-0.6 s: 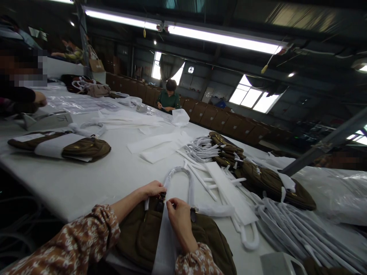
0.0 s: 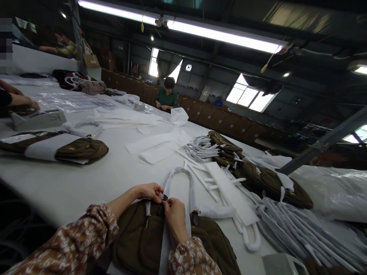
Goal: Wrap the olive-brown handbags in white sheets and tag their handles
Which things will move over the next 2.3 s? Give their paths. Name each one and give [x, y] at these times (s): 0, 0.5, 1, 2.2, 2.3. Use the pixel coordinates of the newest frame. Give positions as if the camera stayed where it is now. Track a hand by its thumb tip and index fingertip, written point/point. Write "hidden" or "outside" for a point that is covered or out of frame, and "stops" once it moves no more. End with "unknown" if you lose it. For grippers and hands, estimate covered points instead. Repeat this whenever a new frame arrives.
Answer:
left hand: [159, 203]/[163, 198] [162, 190]/[165, 183] [167, 193]/[163, 194] [159, 192]/[154, 196] [157, 186]/[153, 193]
right hand: [167, 201]/[164, 205] [162, 193]/[160, 197] [164, 194]/[161, 198] [167, 207]/[167, 203] [166, 207]/[166, 204]

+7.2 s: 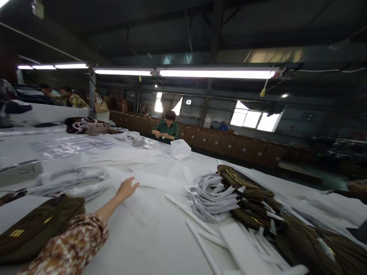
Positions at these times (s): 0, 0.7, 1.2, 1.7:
long white wrapping sheet: [148, 191] hidden hidden [194, 262]

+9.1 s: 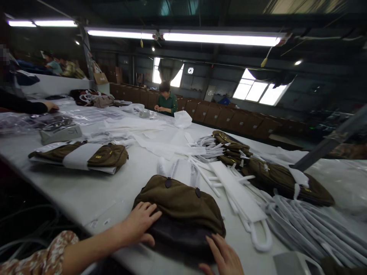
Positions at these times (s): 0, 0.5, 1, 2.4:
olive-brown handbag with dark base: [179, 215] [175, 212] [175, 205] [175, 215]
left hand: [154, 249]/[163, 215] [154, 234]/[161, 211] [150, 210]/[154, 209] [150, 241]/[167, 218]
right hand: [201, 256]/[203, 234] [198, 259]/[198, 225] [201, 232]/[201, 230] [179, 232]/[177, 216]

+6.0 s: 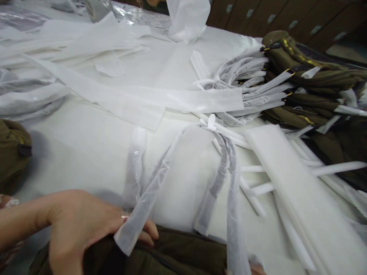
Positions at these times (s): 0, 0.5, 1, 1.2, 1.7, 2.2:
olive-brown handbag with dark base: [161, 256] [163, 259] [164, 261] [164, 261] outside outside

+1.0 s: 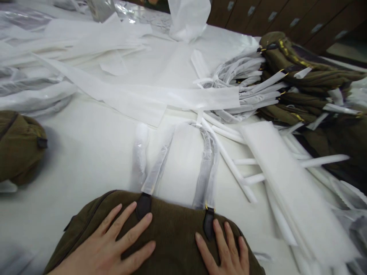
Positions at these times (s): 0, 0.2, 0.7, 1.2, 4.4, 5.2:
olive-brown handbag with dark base: [166, 241] [166, 241] [166, 255] [149, 274] stops
white foam tube with short sheet: hidden hidden hidden hidden [355, 251] [181, 273]
left hand: outside/[150, 245] outside/[156, 241] outside outside outside outside
right hand: [190, 268]/[194, 233] outside/[205, 237] outside outside outside outside/[183, 263]

